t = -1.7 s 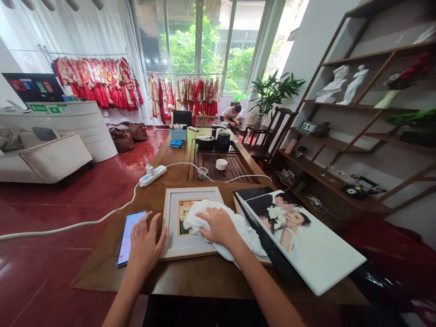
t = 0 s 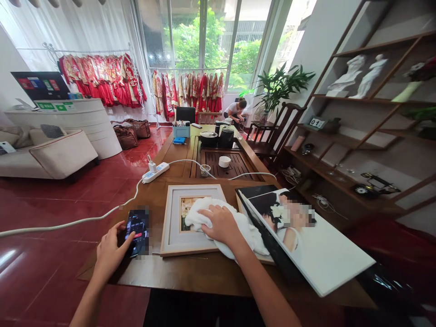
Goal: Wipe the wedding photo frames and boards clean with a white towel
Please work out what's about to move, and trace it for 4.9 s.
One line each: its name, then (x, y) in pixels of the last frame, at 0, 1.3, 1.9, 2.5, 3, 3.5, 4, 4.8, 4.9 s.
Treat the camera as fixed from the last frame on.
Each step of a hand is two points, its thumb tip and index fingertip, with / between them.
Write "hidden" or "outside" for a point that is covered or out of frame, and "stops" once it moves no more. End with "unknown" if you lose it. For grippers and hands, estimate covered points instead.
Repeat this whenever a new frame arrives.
white towel: (224, 225) (222, 216) (216, 213) (216, 227) (210, 216) (222, 225) (223, 223) (223, 227) (220, 221)
left hand: (132, 232)/(124, 224) (189, 235)/(186, 216) (188, 235)/(183, 211) (188, 235)/(184, 211) (188, 235)/(183, 213) (189, 235)/(184, 214) (190, 233)/(184, 220) (170, 199)/(169, 189) (170, 200)/(169, 189)
right hand: (203, 226)/(199, 213) (203, 208)/(203, 197) (195, 214)/(192, 203) (191, 231)/(185, 218) (190, 216)/(188, 206) (201, 221)/(199, 210) (201, 222)/(199, 212) (203, 225)/(199, 213) (202, 215)/(198, 204)

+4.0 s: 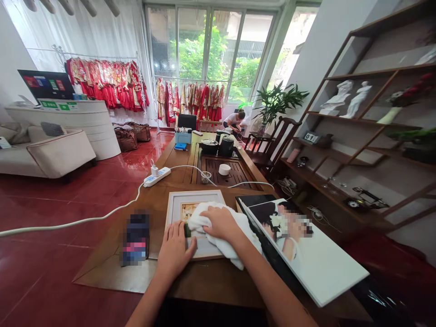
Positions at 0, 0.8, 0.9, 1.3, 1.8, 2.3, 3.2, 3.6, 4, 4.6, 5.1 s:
white towel: (225, 230) (225, 233) (222, 227) (195, 203) (215, 204) (228, 212) (217, 251) (201, 246) (200, 223) (197, 212) (219, 217)
left hand: (193, 239)/(186, 225) (173, 203)/(172, 193) (173, 204)/(172, 193) (173, 206)/(174, 195) (173, 208)/(172, 195) (173, 208)/(172, 195) (173, 205)/(172, 194) stops
right hand: (204, 228)/(201, 218) (206, 230)/(202, 219) (205, 221)/(201, 209) (180, 201)/(178, 192) (201, 201)/(198, 194) (213, 206)/(210, 199) (200, 244)/(193, 233) (180, 246)/(176, 236) (181, 218)/(178, 211) (180, 208)/(179, 201) (203, 207)/(202, 201)

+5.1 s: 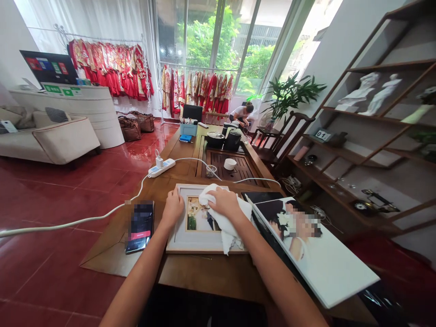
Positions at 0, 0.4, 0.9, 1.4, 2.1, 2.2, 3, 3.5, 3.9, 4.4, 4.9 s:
white towel: (225, 213) (224, 229) (221, 237) (218, 209) (219, 224) (218, 220) (220, 232) (213, 214) (220, 233) (222, 217) (227, 233)
right hand: (209, 201)/(208, 195) (205, 224)/(200, 214) (202, 236)/(196, 226) (201, 203)/(200, 194) (201, 221)/(195, 212) (200, 214)/(196, 205) (200, 231)/(193, 222) (194, 208)/(192, 201) (200, 229)/(196, 219) (206, 206)/(206, 199) (207, 226)/(205, 216)

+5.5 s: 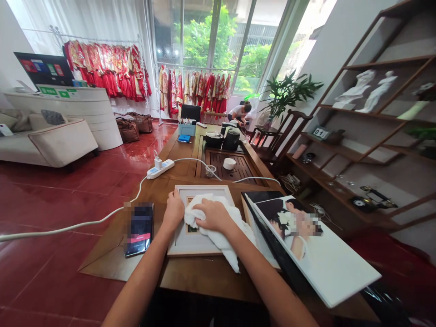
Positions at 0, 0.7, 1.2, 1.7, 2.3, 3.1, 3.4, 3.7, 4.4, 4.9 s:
white towel: (218, 223) (202, 200) (220, 200) (241, 225) (222, 245) (206, 208) (206, 208) (227, 210) (251, 249) (220, 248)
right hand: (197, 221)/(194, 211) (186, 196)/(185, 189) (206, 194)/(206, 188) (224, 212)/(221, 204) (205, 242)/(202, 231) (185, 199)/(187, 194) (187, 199)/(189, 193) (211, 199)/(211, 192) (228, 232)/(226, 224) (200, 238)/(197, 228)

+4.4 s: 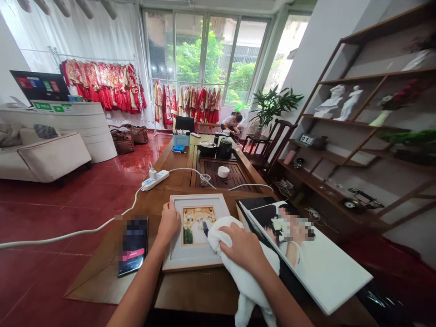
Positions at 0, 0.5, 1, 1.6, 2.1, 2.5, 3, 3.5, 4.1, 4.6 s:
white towel: (245, 258) (216, 259) (205, 257) (295, 234) (294, 245) (302, 253) stops
light wooden photo frame with black back: (200, 228) (200, 229) (200, 229) (201, 228) (201, 228) (201, 228) (201, 228) (202, 226) (212, 215) (237, 209)
left hand: (174, 211)/(173, 199) (174, 211)/(173, 200) (175, 211)/(174, 199) (175, 212)/(172, 199) (175, 211)/(171, 199) (174, 211)/(171, 199) (174, 210)/(171, 198) (173, 207)/(171, 198) (172, 203)/(176, 200) (180, 206)/(183, 205)
right hand: (222, 241)/(221, 233) (194, 249)/(192, 239) (182, 248)/(180, 234) (277, 213)/(279, 200) (263, 217)/(268, 201) (181, 286)/(183, 248) (182, 276)/(184, 246) (189, 259)/(179, 245) (212, 243)/(207, 224) (260, 221)/(266, 212)

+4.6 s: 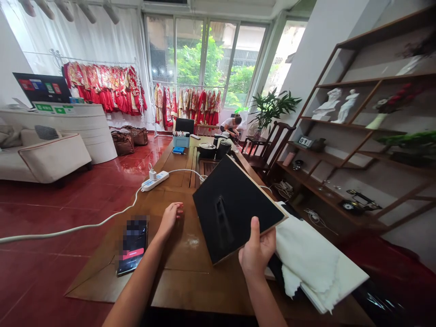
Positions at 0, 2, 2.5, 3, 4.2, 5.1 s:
white towel: (307, 260) (307, 260) (307, 260) (307, 260) (279, 237) (219, 228)
light wooden photo frame with black back: (235, 209) (200, 227) stops
right hand: (257, 220)/(262, 212) (232, 238)/(231, 235) (230, 236)/(229, 231) (229, 237)/(229, 236) (255, 218)/(265, 203) (211, 222)/(206, 205)

